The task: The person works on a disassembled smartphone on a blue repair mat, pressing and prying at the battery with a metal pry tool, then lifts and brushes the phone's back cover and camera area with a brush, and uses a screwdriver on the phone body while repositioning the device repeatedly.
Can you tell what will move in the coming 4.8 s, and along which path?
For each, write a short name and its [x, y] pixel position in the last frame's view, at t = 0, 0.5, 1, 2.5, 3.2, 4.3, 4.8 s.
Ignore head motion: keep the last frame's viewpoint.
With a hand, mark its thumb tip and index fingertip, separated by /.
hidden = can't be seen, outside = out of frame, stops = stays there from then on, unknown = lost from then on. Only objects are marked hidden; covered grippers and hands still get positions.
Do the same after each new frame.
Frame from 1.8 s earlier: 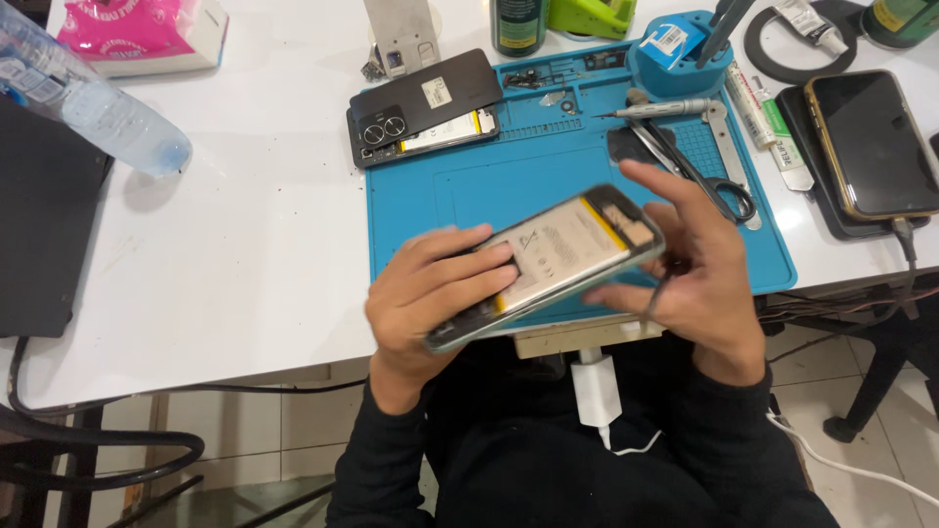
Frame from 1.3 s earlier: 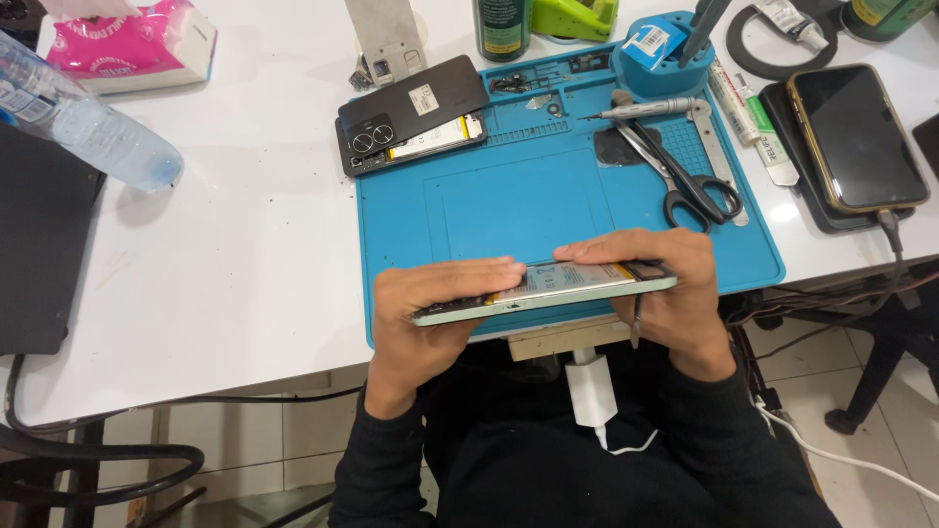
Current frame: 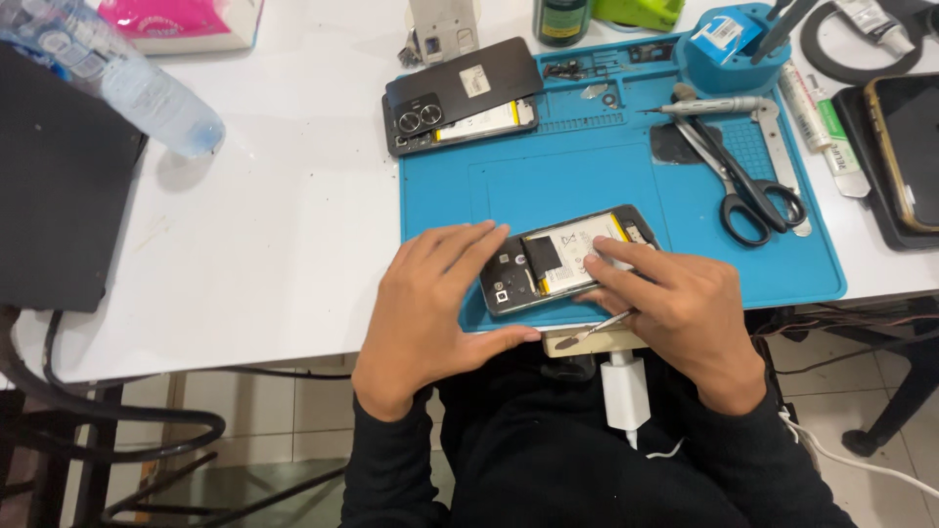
black phone back cover: [464, 87] [464, 87] [464, 87] [579, 217] [571, 238] [562, 208] [495, 166]
black cleaning brush: [722, 153] [722, 153] [722, 153] [722, 153] [713, 144] [646, 222] [554, 199]
metal pry tool: [599, 327] [619, 326] [628, 282] [756, 179] [717, 168] [667, 228] [587, 209]
left hand: [530, 334]/[499, 232] [522, 308]/[520, 231] [536, 294]/[510, 220] [519, 253]/[543, 173] [516, 277]/[516, 196] [501, 234]/[526, 127] [456, 123]/[534, 90]
right hand: [592, 297]/[590, 263] [597, 305]/[606, 259] [587, 293]/[614, 209] [732, 204]/[778, 170] [731, 178]/[745, 165] [674, 238]/[681, 246] [579, 222]/[591, 213]

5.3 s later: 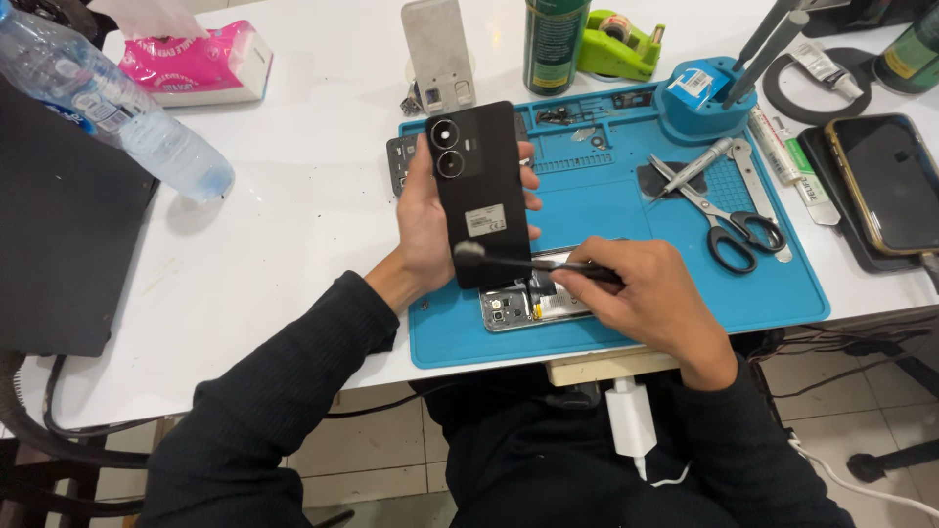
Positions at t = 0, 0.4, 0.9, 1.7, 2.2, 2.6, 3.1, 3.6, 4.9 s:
black phone back cover: [480, 194] [495, 203] [446, 148] [495, 179] [524, 199] [534, 215] [543, 228] [542, 236] [518, 227]
black cleaning brush: [534, 265] [553, 265] [579, 246] [591, 223] [590, 243] [585, 241] [577, 270] [585, 262] [595, 233]
metal pry tool: [560, 265] [591, 266] [617, 254] [640, 244] [626, 253] [639, 266] [632, 287] [640, 285] [656, 270]
left hand: [418, 136]/[529, 148] [433, 154]/[541, 182] [370, 135]/[506, 134] [433, 149]/[533, 172] [471, 168]/[556, 202] [463, 181]/[574, 219] [463, 195]/[576, 225] [469, 211]/[576, 240] [467, 183]/[559, 224]
right hand: [564, 271]/[580, 263] [574, 276]/[605, 273] [595, 262]/[623, 264] [611, 237]/[647, 258] [605, 253]/[630, 260] [607, 255]/[639, 267] [598, 272]/[630, 278] [605, 269]/[642, 276] [611, 247]/[631, 259]

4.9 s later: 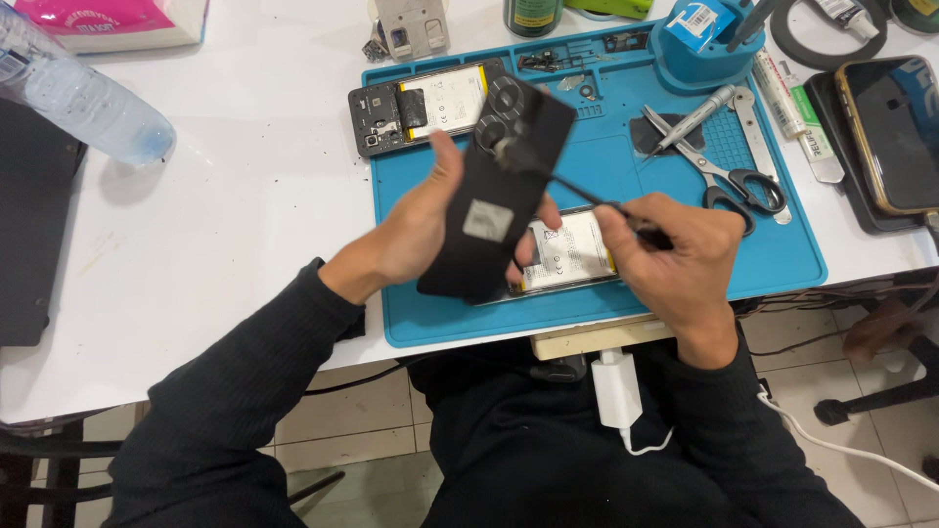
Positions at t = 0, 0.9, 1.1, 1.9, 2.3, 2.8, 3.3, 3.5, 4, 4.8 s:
black phone back cover: [496, 188] [497, 200] [497, 230] [474, 192] [484, 210] [484, 205] [487, 203] [479, 186] [497, 205] [505, 221]
black cleaning brush: [581, 192] [585, 190] [598, 180] [590, 191] [583, 194] [594, 192] [607, 166] [597, 176] [618, 191] [618, 191]
metal pry tool: [646, 232] [643, 236] hidden hidden hidden [653, 239] [635, 188] [631, 179] [681, 250] [624, 250]
left hand: [436, 138]/[541, 183] [422, 152]/[545, 154] [447, 176]/[543, 176] [377, 115]/[532, 164] [401, 138]/[539, 178] [388, 137]/[539, 169] [383, 135]/[538, 181] [411, 124]/[528, 140] [448, 138]/[554, 172] [449, 153]/[558, 187]
right hand: [597, 208]/[619, 221] [596, 212]/[623, 222] [606, 206]/[628, 216] [609, 211]/[631, 222] [603, 212]/[624, 223] [614, 207]/[633, 220] [616, 189]/[631, 182] [624, 189]/[639, 169] [647, 266]/[664, 231] [605, 253]/[621, 224]

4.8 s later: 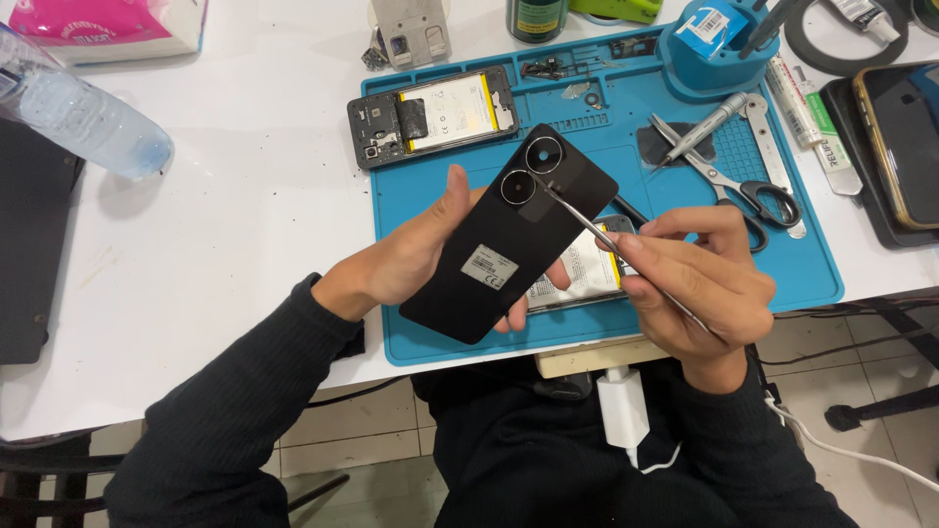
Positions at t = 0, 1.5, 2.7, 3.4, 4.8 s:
metal pry tool: [631, 264] [661, 265] [650, 274] stops
left hand: [450, 168]/[562, 198] [452, 179]/[556, 212] [445, 179]/[553, 205] [444, 183]/[554, 211] [454, 189]/[557, 219]
right hand: [611, 267]/[628, 237] [641, 269]/[645, 233] [626, 272]/[636, 244] stops

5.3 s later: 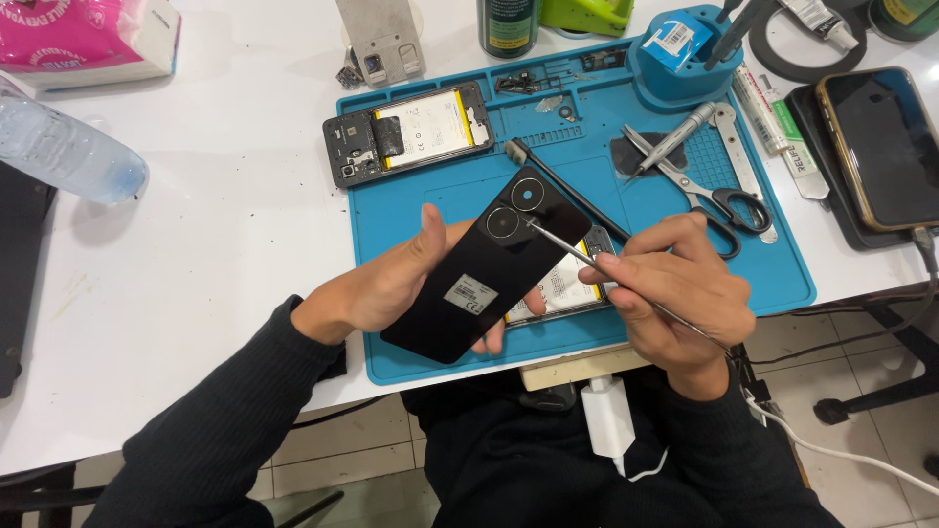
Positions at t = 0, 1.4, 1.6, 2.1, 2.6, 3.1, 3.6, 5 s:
black phone back cover: [486, 264] [462, 200] [467, 200] [468, 205] [481, 217] [478, 205] [473, 208] [464, 213]
black cleaning brush: [584, 205] [579, 193] [581, 194] [635, 169] [570, 198] [571, 192] [563, 198] [537, 211]
metal pry tool: [631, 287] [670, 202] [675, 198] [749, 201] [654, 208] [648, 208] [637, 207] [618, 230]
left hand: [426, 209]/[536, 239] [405, 154]/[516, 180] [416, 156]/[518, 173] [416, 156]/[515, 172] [445, 173]/[523, 207] [442, 164]/[511, 197] [440, 167]/[504, 210] [434, 157]/[503, 202]
right hand: [602, 287]/[604, 252] [610, 232]/[610, 210] [622, 226]/[617, 194] [658, 195]/[672, 182] [614, 208]/[610, 207] [608, 207]/[607, 205] [594, 214]/[596, 208] [576, 226]/[580, 216]

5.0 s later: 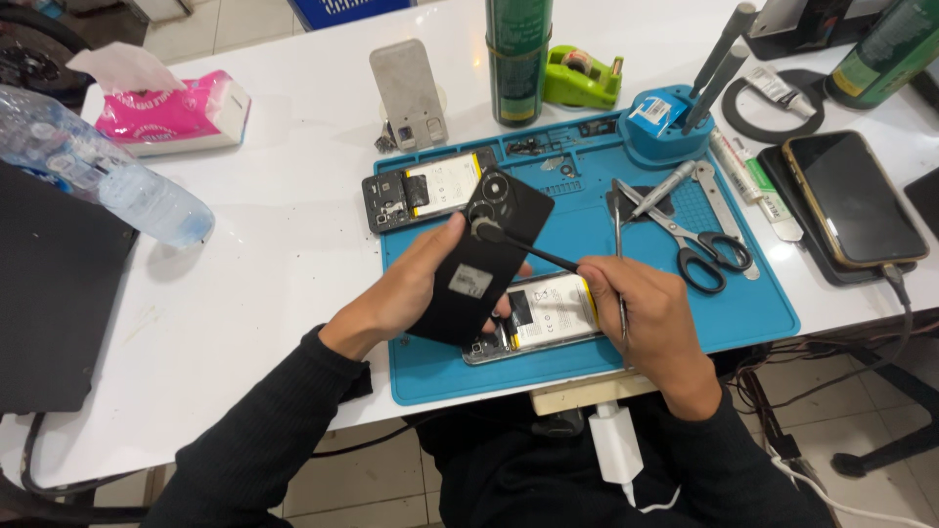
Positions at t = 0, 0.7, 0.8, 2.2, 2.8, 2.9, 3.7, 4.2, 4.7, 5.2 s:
open smartphone with exposed battery: [540, 315] [540, 315] [540, 315] [540, 301] [533, 149] [538, 145] [561, 148] stops
open smartphone with exposed battery: [428, 189] [428, 189] [428, 189] [428, 189] [428, 189] [428, 189] [479, 168] [439, 188] [413, 195] [463, 242]
black phone back cover: [481, 258] [480, 220] [488, 228] [649, 168] [641, 169] [637, 171] [586, 197] [553, 245] [559, 244] [599, 229]
black cleaning brush: [546, 257] [604, 227] stops
metal pry tool: [619, 273] [678, 228] [676, 230] [746, 237] [737, 239] [736, 240] [692, 252] [658, 247] [658, 250] [699, 233]
left hand: [456, 211]/[516, 249] [490, 273]/[474, 159] [500, 285]/[479, 172] [516, 355]/[504, 271] [528, 195]/[513, 121] [532, 191]/[519, 120] [504, 191]/[492, 114] [455, 221]/[427, 156] [427, 230]/[398, 160] [467, 279]/[459, 204]
right hand: [581, 269]/[584, 261] [634, 246]/[636, 224] [629, 250]/[632, 224] [663, 254]/[708, 190] [652, 256]/[696, 193] [651, 257]/[695, 194] [615, 268]/[649, 203] [586, 294]/[610, 227] [585, 294]/[613, 229] [617, 265]/[647, 208]

